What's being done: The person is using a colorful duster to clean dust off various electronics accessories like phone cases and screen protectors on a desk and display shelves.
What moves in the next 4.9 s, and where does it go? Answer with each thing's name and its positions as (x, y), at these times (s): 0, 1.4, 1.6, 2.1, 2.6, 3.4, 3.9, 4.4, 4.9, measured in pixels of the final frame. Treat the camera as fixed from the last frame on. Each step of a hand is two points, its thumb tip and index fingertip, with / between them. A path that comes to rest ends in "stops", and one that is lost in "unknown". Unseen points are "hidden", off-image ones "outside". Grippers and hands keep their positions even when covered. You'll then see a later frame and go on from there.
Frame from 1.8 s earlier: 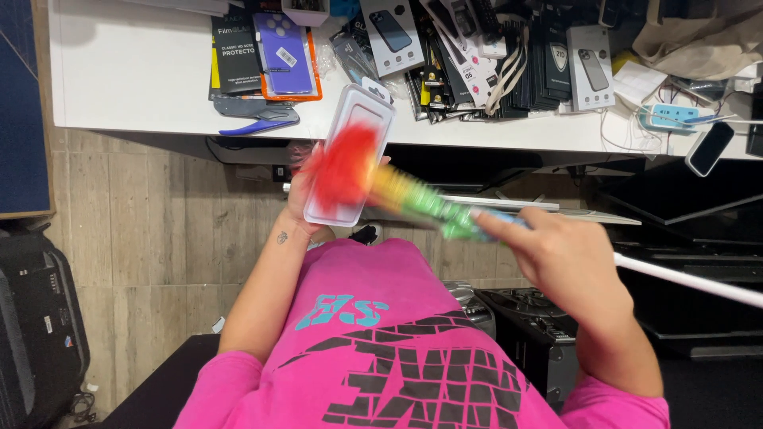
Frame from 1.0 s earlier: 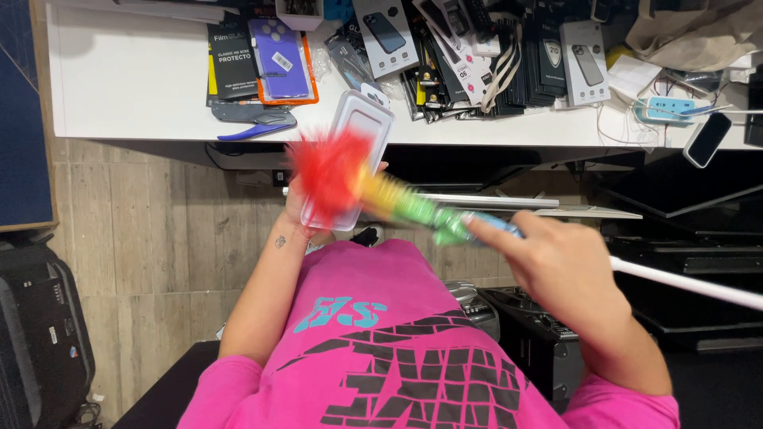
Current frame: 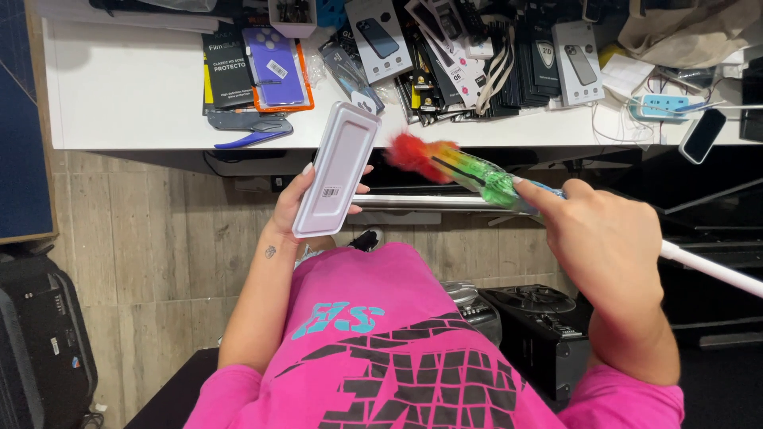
rainbow feather duster: (483, 176) (475, 156) (444, 226) (450, 197) (484, 145) (449, 220) (426, 225) (434, 224) (445, 240)
light blue phone case in white package: (336, 168) (331, 163) (335, 158) (339, 153) (337, 145) (320, 125) (318, 97) (314, 91) (330, 103)
left hand: (311, 167)/(356, 156) (298, 160)/(352, 152) (310, 171)/(335, 163) (324, 171)/(351, 139) (326, 166)/(354, 134) (316, 155)/(337, 111) (326, 151)/(317, 97) (328, 143)/(323, 88) (306, 134)/(345, 86)
right hand: (552, 204)/(520, 181) (561, 207)/(518, 181) (534, 240)/(491, 223) (542, 227)/(502, 200) (562, 205)/(515, 179) (537, 246)/(491, 222) (514, 240)/(485, 213) (518, 235)/(488, 214) (523, 242)/(489, 227)

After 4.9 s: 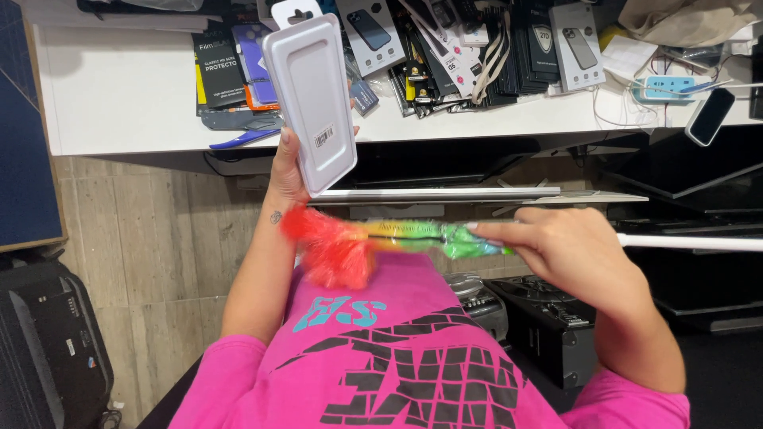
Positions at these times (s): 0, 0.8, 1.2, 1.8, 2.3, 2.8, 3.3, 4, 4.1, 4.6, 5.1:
rainbow feather duster: (435, 237) (454, 197) (443, 205) (425, 208) (489, 145) (467, 153) (442, 194) (438, 184) (433, 173) (436, 164) (436, 241)
light blue phone case in white package: (312, 102) (331, 128) (332, 129) (335, 131) (328, 138) (324, 136) (307, 116) (307, 102) (309, 96) (314, 109) (304, 128)
left hand: (287, 135)/(329, 85) (286, 131)/(344, 110) (291, 130)/(351, 119) (289, 136)/(349, 121) (286, 148)/(335, 115) (291, 139)/(339, 115) (268, 122)/(311, 91) (284, 120)/(306, 77) (290, 125)/(319, 87) (289, 133)/(325, 106) (248, 125)/(334, 94)
right hand: (514, 237)/(480, 223) (546, 218)/(507, 194) (546, 217)/(497, 199) (525, 221)/(478, 206) (555, 181)/(530, 154) (548, 192)/(515, 170) (533, 220)/(493, 201) (527, 211)/(490, 190) (533, 204)/(497, 177) (527, 199)/(490, 175) (518, 243)/(483, 233)

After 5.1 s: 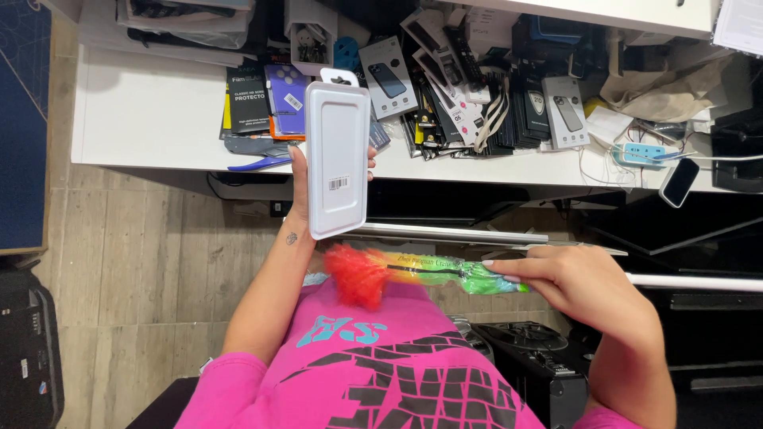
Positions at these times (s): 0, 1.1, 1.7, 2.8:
rainbow feather duster: (447, 271) (449, 201) (477, 177) (409, 235)
light blue phone case in white package: (336, 157) (367, 126) (371, 150) (265, 143)
left hand: (290, 150)/(365, 131) (370, 190)/(361, 164) (367, 178)/(363, 151) (262, 169)/(266, 154)
right hand: (524, 277)/(491, 266) (549, 230)/(517, 205) (549, 230)/(524, 202) (480, 251)/(460, 236)

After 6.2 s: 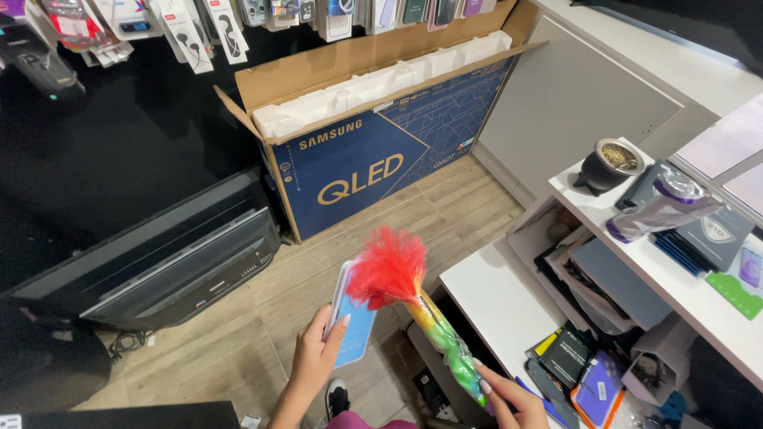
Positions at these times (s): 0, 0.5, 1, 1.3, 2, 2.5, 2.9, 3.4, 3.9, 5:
rainbow feather duster: (451, 347) (381, 301) (410, 205) (415, 165) (452, 100) (467, 83) (522, 49) (481, 42) (434, 51) hidden
light blue phone case in white package: (353, 313) (312, 245) (330, 173) (333, 148) (410, 63) (437, 48) (488, 31) (443, 8) outside outside
left hand: (345, 322)/(342, 321) (289, 271)/(289, 255) (317, 186)/(315, 177) (342, 162)/(333, 144) (407, 62)/(402, 65) (432, 45)/(429, 51) (482, 27)/(482, 32) (446, 15)/(442, 11) (387, 8)/(381, 2) outside
right hand: (479, 390)/(470, 369) (422, 327)/(413, 312) (435, 228)/(428, 219) (443, 177)/(434, 173) (465, 115)/(463, 109) (482, 97)/(480, 94) (538, 59)/(533, 57) (505, 44)/(496, 43) (456, 53)/(448, 48) unknown

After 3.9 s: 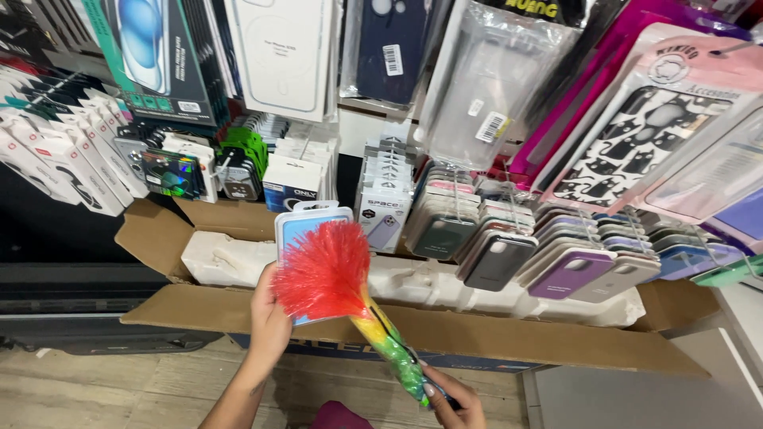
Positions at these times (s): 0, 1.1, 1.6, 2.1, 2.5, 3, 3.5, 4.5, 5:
rainbow feather duster: (396, 354) hidden hidden (415, 352) (414, 357) (417, 366) (423, 368) outside outside
light blue phone case in white package: (316, 262) (378, 47) (376, 45) (387, 67) (401, 51) (399, 47) (401, 58) hidden hidden
left hand: (299, 281)/(301, 262) (338, 56)/outside (338, 52)/outside (350, 60)/outside (368, 61)/(355, 15) (366, 41)/(350, 8) (372, 69)/(357, 37) outside outside

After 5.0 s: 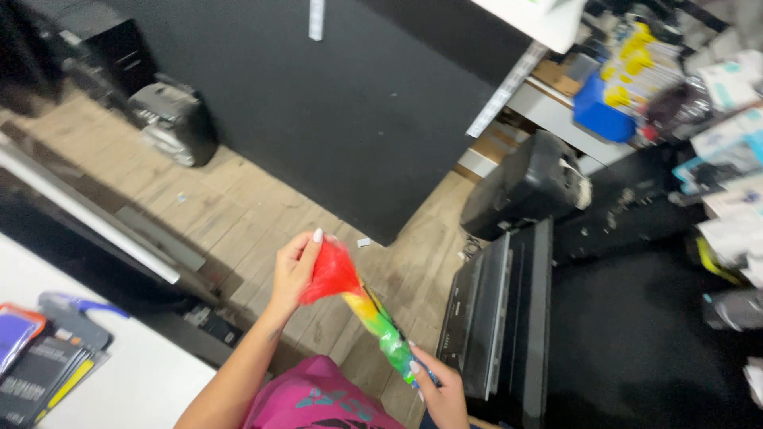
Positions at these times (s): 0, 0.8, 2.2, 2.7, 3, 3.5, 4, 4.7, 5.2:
rainbow feather duster: (381, 327) (301, 178) (0, 144) (16, 105) (7, 102) outside outside outside outside
purple phone case in orange-black bag: (12, 336) (12, 336) (12, 336) outside outside outside outside outside outside
left hand: (318, 235)/(333, 240) (132, 179)/(165, 155) outside outside outside outside outside outside outside
right hand: (414, 364)/(410, 347) (335, 173)/(322, 169) (21, 103)/(11, 115) (24, 64)/(19, 79) (12, 60)/(7, 76) outside outside outside outside

